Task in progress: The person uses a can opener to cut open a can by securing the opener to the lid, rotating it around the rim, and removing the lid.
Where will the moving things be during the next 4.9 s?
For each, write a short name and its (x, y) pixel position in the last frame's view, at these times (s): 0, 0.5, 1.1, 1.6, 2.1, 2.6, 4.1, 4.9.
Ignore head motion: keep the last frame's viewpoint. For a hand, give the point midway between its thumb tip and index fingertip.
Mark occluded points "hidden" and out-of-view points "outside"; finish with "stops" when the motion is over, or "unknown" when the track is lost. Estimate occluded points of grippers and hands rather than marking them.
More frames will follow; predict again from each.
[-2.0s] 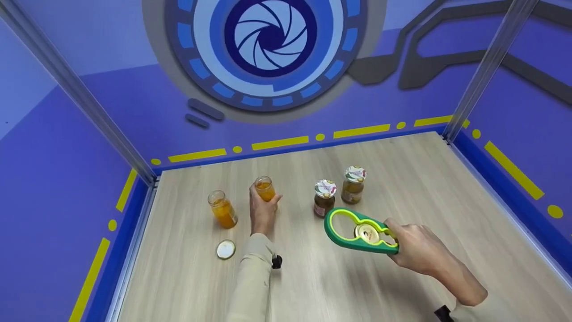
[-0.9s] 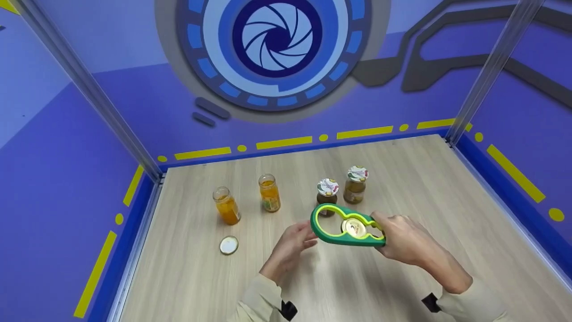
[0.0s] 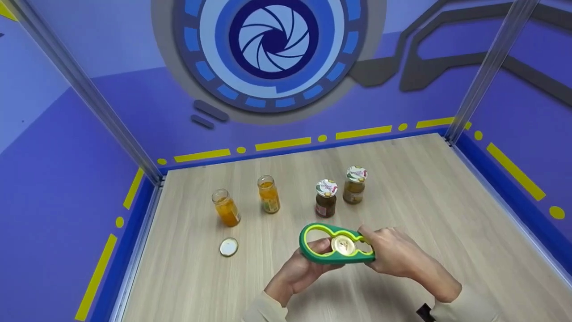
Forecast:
green and yellow jar opener: (337, 245) (334, 251) (332, 255) (333, 256) (339, 248) (351, 241) (366, 233) (370, 234)
gold lid with white inside: (343, 245) (340, 251) (338, 254) (339, 257) (325, 260) (300, 255) (268, 222) (272, 223)
left hand: (339, 241) (342, 246) (344, 249) (344, 254) (331, 255) (302, 247) (275, 220) (280, 223)
right hand: (365, 253) (361, 259) (358, 262) (358, 262) (365, 256) (376, 251) (391, 247) (393, 246)

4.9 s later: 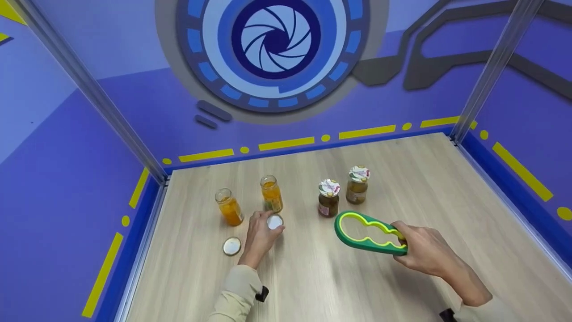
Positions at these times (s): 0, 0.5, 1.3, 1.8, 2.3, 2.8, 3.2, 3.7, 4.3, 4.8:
green and yellow jar opener: (372, 234) (372, 235) (376, 235) (378, 230) (380, 228) (379, 228) (378, 226) (368, 223) (346, 223) (335, 229)
dark brown glass jar: (328, 202) (328, 202) (328, 202) (328, 202) (328, 202) (327, 200) (327, 202) (328, 217) (331, 238) (334, 245)
white patterned lid: (329, 187) (329, 187) (329, 187) (329, 187) (329, 187) (329, 187) (329, 189) (330, 204) (333, 222) (338, 230)
left hand: (282, 222) (281, 225) (280, 225) (299, 213) (319, 201) (330, 197) (332, 198) (335, 212) (338, 235) (343, 240)
right hand: (396, 246) (395, 245) (399, 246) (401, 241) (403, 240) (402, 240) (401, 238) (390, 234) (368, 231) (356, 234)

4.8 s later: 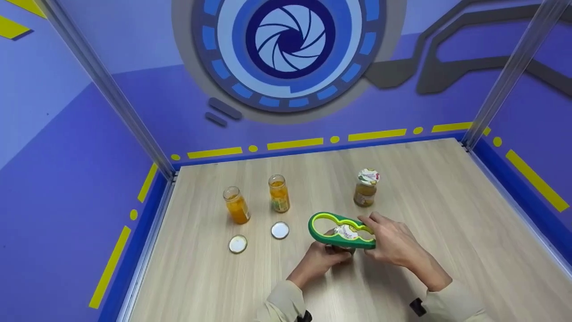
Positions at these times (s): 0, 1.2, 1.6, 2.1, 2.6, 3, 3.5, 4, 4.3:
green and yellow jar opener: (343, 232) (342, 235) (342, 235) (344, 234) (343, 233) (343, 234) (343, 233) (344, 242) (346, 256)
dark brown glass jar: (341, 248) (343, 254) (344, 254) (345, 253) (344, 252) (344, 251) (344, 252) (345, 261) (347, 272)
white patterned lid: (346, 233) (347, 236) (347, 236) (347, 235) (347, 234) (348, 234) (347, 235) (350, 243) (351, 256)
left hand: (350, 243) (351, 244) (350, 244) (352, 245) (354, 244) (354, 247) (351, 245) (358, 253) (360, 266)
right hand: (364, 237) (371, 256) (371, 255) (379, 241) (379, 238) (373, 240) (372, 242) (376, 250) (376, 256)

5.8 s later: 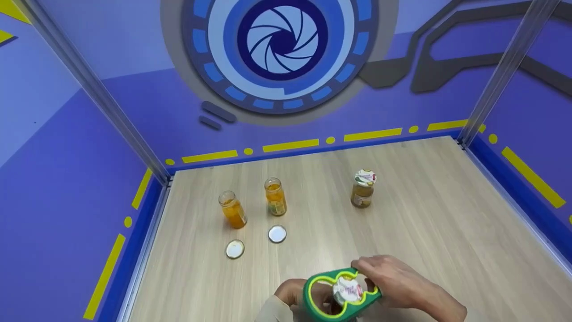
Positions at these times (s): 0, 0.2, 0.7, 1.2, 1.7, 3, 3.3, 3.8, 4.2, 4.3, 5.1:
green and yellow jar opener: (342, 293) (349, 279) (369, 256) (380, 250) (388, 247) (392, 244) (390, 243) (387, 242) (380, 241) (377, 241) (356, 247)
dark brown glass jar: hidden (340, 303) (337, 271) (332, 244) (326, 216) (318, 192) (317, 192) (317, 197) stops
white patterned lid: (348, 290) (355, 276) (375, 255) (386, 251) (393, 248) (397, 245) (396, 244) (392, 243) (384, 242) (382, 241) (360, 247)
right hand: (363, 281) (369, 270) (388, 257) (397, 256) (404, 254) (408, 252) (406, 251) (402, 250) (396, 248) (393, 247) (373, 250)

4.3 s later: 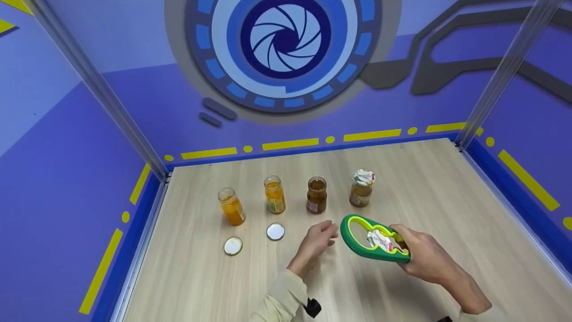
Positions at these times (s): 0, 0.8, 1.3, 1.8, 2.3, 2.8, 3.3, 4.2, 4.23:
green and yellow jar opener: (375, 240) (354, 245) (345, 255) (343, 258) (343, 260) (343, 263) (346, 258) (371, 242) (372, 242)
white patterned lid: (380, 240) (358, 245) (352, 255) (350, 258) (351, 260) (350, 261) (351, 259) (324, 244) (322, 243)
left hand: (336, 225) (349, 240) (351, 247) (351, 250) (352, 254) (353, 259) (355, 256) (326, 237) (325, 236)
right hand: (391, 246) (371, 249) (363, 257) (360, 259) (359, 260) (359, 260) (362, 259) (387, 252) (388, 252)

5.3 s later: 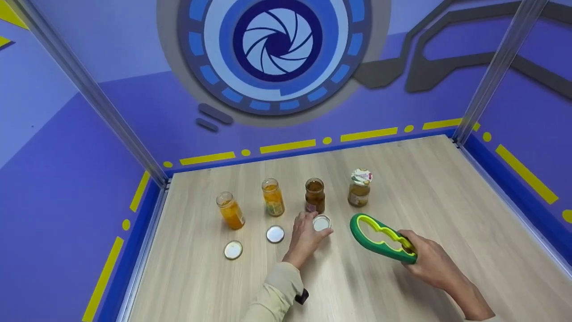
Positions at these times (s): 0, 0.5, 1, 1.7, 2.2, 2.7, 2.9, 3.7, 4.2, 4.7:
green and yellow jar opener: (383, 239) (384, 241) (386, 240) (397, 238) (413, 237) (421, 237) (425, 238) (424, 236) (411, 230) (393, 231)
amber jar with patterned lid: (359, 188) (359, 188) (359, 188) (359, 188) (359, 188) (360, 187) (359, 186) (358, 194) (363, 220) (364, 247)
left hand: (327, 225) (327, 230) (327, 230) (339, 214) (354, 198) (359, 182) (362, 180) (363, 191) (369, 218) (371, 249)
right hand: (400, 250) (401, 252) (404, 252) (413, 252) (428, 251) (436, 253) (440, 254) (439, 252) (429, 247) (410, 246)

